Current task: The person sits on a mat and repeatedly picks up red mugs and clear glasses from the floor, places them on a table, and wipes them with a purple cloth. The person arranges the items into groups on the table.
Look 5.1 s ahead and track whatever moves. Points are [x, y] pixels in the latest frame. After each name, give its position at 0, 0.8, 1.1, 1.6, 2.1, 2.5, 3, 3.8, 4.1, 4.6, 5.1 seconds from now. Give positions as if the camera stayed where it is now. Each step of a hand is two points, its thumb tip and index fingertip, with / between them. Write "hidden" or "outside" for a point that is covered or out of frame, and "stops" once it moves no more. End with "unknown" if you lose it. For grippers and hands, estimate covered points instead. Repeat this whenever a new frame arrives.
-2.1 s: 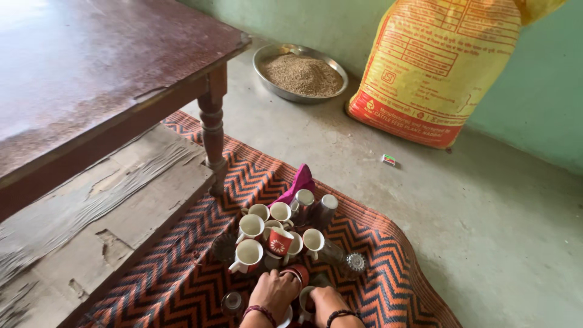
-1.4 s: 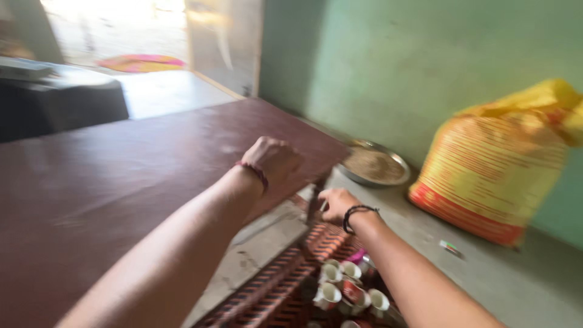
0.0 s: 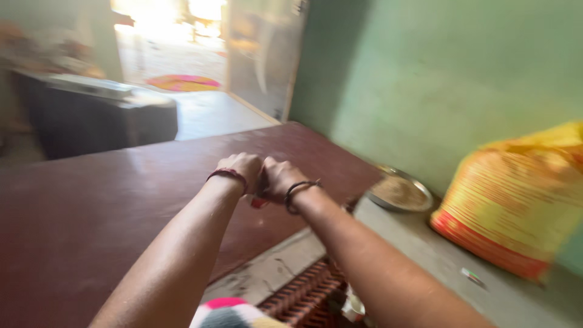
purple cloth: [385, 268] [385, 268] [385, 268] [385, 268] [385, 268] [382, 264] [410, 243] [422, 211] [397, 198] [425, 207] [410, 212]
red mug with dark base: [261, 193] [360, 267] [384, 284] [391, 297] [386, 294] [388, 294] [399, 260] [414, 223] [413, 219] [409, 223] [405, 228]
left hand: [258, 198]/[254, 182] [393, 288]/[396, 279] [379, 279]/[379, 278] [376, 272]/[379, 266] [369, 285]/[371, 283] [375, 275]/[373, 269] [408, 233]/[407, 227] [411, 213]/[407, 211] [400, 187]/[395, 186] [428, 188]/[428, 189] [406, 179]/[408, 191]
right hand: [256, 195]/[267, 173] [407, 293]/[409, 293] [394, 288]/[397, 291] [402, 303]/[400, 301] [394, 306]/[390, 300] [394, 308]/[391, 303] [406, 247]/[396, 251] [417, 220]/[405, 217] [427, 216]/[409, 214] [421, 212]/[407, 208] [415, 214]/[402, 215]

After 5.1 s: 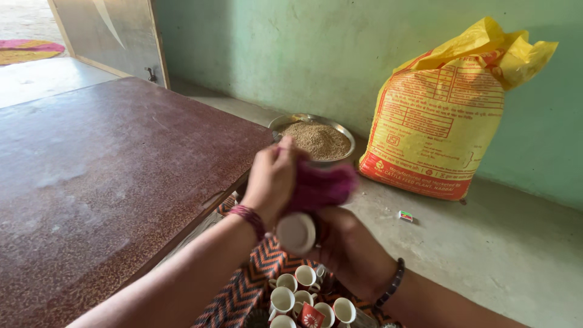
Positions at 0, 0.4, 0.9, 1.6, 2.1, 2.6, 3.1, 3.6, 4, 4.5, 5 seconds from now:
purple cloth: [321, 185] [308, 171] [318, 180] [312, 241] [308, 278] [282, 262] [290, 243] [287, 171] [281, 158] [300, 187] [295, 151]
red mug with dark base: [302, 231] [312, 191] [348, 123] [117, 174] [99, 176] stops
red mug with white flower pattern: [311, 317] [311, 317] [311, 317] [311, 317] [311, 317] [311, 317] [305, 277] [309, 173] [305, 185] [299, 200] [270, 178]
left hand: [293, 137]/[304, 155] [298, 168]/[301, 166] [308, 162]/[307, 172] [316, 288]/[319, 284] [303, 257]/[295, 266] [279, 251]/[270, 253] [281, 234]/[288, 226] [300, 202]/[285, 169] [292, 195]/[282, 163] [295, 226]/[293, 187] [310, 198]/[288, 157]
right hand: [315, 200]/[295, 205] [293, 207]/[285, 180] [360, 101]/[333, 107] [100, 193]/[101, 140] [225, 163]/[231, 136] [314, 308]/[315, 297] [316, 263]/[315, 270] [320, 175]/[307, 171] [315, 178]/[299, 178] [299, 197]/[284, 203] [315, 172]/[297, 175]

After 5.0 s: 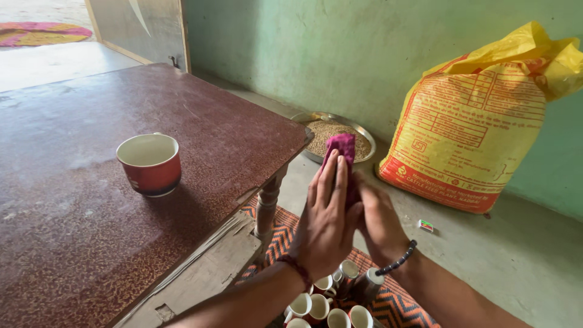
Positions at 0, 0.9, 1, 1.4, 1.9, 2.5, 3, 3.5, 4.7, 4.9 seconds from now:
purple cloth: [341, 155] hidden hidden hidden hidden hidden hidden [294, 238] [310, 221] [350, 223]
red mug with white flower pattern: [315, 184] [239, 110] [212, 123] [189, 147] [162, 154] stops
red mug with white flower pattern: [299, 325] [299, 325] [299, 325] [299, 325] [299, 325] [299, 325] [299, 325] [296, 315] [347, 272] [370, 252]
left hand: [358, 207]/[340, 161] [336, 252]/[354, 233] [330, 249]/[349, 229] [327, 246]/[333, 226] [337, 213]/[349, 185] [281, 225]/[278, 223] [284, 237]/[278, 245] [287, 239]/[289, 231] [330, 223]/[353, 241] [367, 301]/[364, 280]
right hand: [361, 179]/[339, 180] [248, 142]/[250, 114] [221, 155]/[225, 127] [202, 173]/[203, 149] [209, 159]/[213, 103] [345, 208]/[348, 201] [331, 306]/[325, 288] [304, 314]/[303, 309] [344, 210]/[336, 212] [336, 191]/[312, 208]

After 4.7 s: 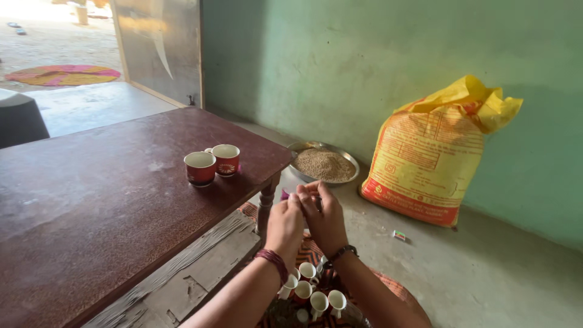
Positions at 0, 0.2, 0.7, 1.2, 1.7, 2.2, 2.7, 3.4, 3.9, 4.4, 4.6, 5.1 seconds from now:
purple cloth: [285, 195] [296, 186] [293, 183] [285, 171] [277, 158] [272, 158] [279, 190] [281, 167] [273, 161] [270, 147] [273, 162] [292, 165]
red mug with white flower pattern: [305, 225] [312, 206] [312, 207] [282, 184] [297, 179] [300, 170] [292, 175] [299, 163] [294, 168] [287, 159] [295, 152] [298, 188]
left hand: [294, 195]/[307, 206] [301, 213]/[304, 211] [305, 211]/[306, 210] [264, 167]/[276, 183] [279, 155]/[276, 148] [274, 153]/[272, 139] [263, 165]/[270, 162] [278, 167]/[285, 158] [270, 168]/[282, 165] [267, 153]/[283, 160] [278, 152]/[286, 157] [287, 170]/[291, 154]
right hand: [301, 188]/[299, 192] [297, 179]/[286, 188] [303, 178]/[290, 186] [303, 173]/[287, 183] [301, 167]/[287, 169] [295, 164]/[278, 168] [289, 176]/[275, 180] [295, 162]/[282, 166] [290, 167]/[277, 172] [282, 172]/[285, 155] [292, 165]/[295, 151] [300, 169]/[283, 178]

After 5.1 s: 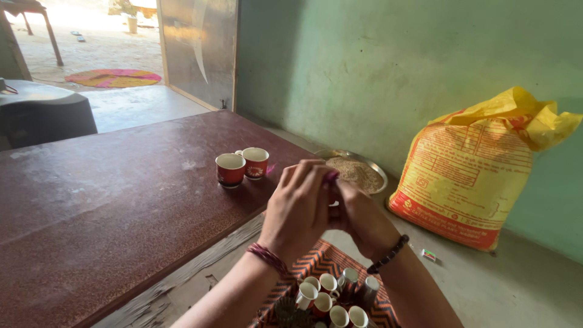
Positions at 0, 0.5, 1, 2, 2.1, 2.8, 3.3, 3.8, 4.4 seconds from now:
purple cloth: [330, 178] [216, 164] [178, 135] [323, 173] [344, 189] [263, 195] [281, 199] [284, 190] [324, 196]
red mug with white flower pattern: [334, 202] [268, 176] [233, 181] [242, 189] [243, 190] [246, 181] [229, 176] stops
left hand: [324, 183]/[329, 166] [187, 131]/[196, 144] [111, 100]/[144, 118] [285, 156]/[291, 137] [264, 149]/[266, 134] [239, 154]/[239, 145] [238, 155]/[238, 148] [271, 175]/[273, 160] [253, 177]/[253, 152]
right hand: [335, 181]/[316, 189] [278, 188]/[282, 175] [236, 195]/[238, 174] [335, 173]/[326, 166] [352, 167]/[342, 170] [261, 178]/[266, 172] [288, 189]/[292, 174] [286, 188]/[286, 178] [316, 176]/[323, 155]

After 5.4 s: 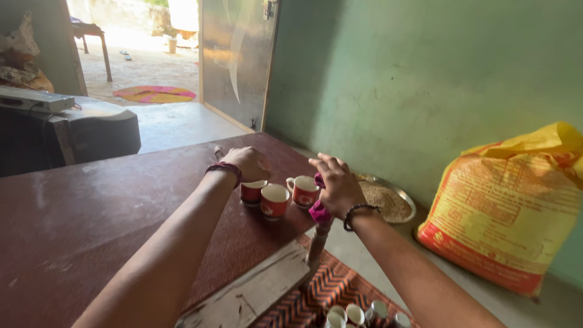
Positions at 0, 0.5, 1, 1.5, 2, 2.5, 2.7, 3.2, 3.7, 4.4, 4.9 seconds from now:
purple cloth: [320, 204] [301, 203] [293, 207] [307, 188] [312, 187] [313, 191] [309, 187] [302, 185] [301, 183] [306, 182] [306, 182]
red mug with dark base: [252, 191] [255, 187] [250, 167] [253, 156] [256, 134] stops
red mug with white flower pattern: [274, 201] [274, 201] [274, 201] [274, 201] [274, 201] [274, 201] [274, 201] [283, 199] [259, 179] [248, 143] [249, 141]
left hand: [271, 178]/[267, 169] [248, 200]/[273, 175] [253, 183]/[247, 150] [255, 167]/[247, 151] [259, 146]/[250, 126] [255, 143]/[237, 119] [253, 145]/[235, 135] [285, 209]/[271, 163] [265, 195]/[256, 160] [250, 155]/[240, 129] [260, 144]/[242, 133]
right hand: [330, 185]/[313, 159] [313, 187]/[297, 164] [296, 193]/[289, 170] [317, 166]/[318, 156] [329, 168]/[320, 164] [330, 170]/[320, 167] [323, 171]/[315, 169] [317, 171]/[312, 168] [318, 170]/[312, 167] stops

